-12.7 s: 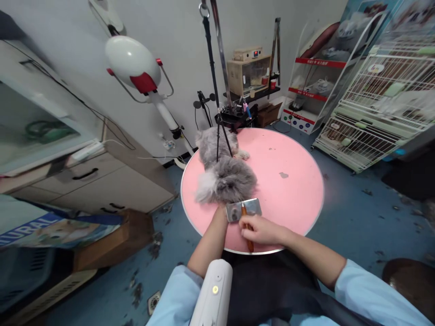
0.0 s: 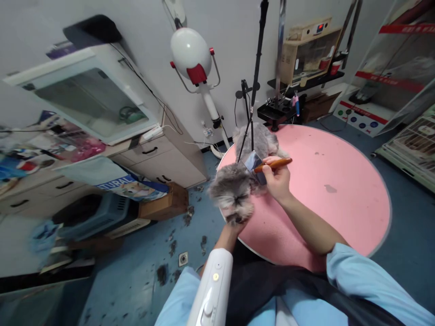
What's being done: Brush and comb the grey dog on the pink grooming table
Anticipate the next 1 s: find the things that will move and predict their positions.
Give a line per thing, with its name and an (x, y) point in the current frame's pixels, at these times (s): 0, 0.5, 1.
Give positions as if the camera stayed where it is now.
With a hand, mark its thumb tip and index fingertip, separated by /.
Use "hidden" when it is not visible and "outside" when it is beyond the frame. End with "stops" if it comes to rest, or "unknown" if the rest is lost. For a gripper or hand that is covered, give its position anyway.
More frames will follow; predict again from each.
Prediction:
slicker brush with wooden handle: (264, 165) (268, 165) (248, 174)
right hand: (254, 171)/(256, 170) (271, 159)/(271, 163) (256, 163)/(258, 165)

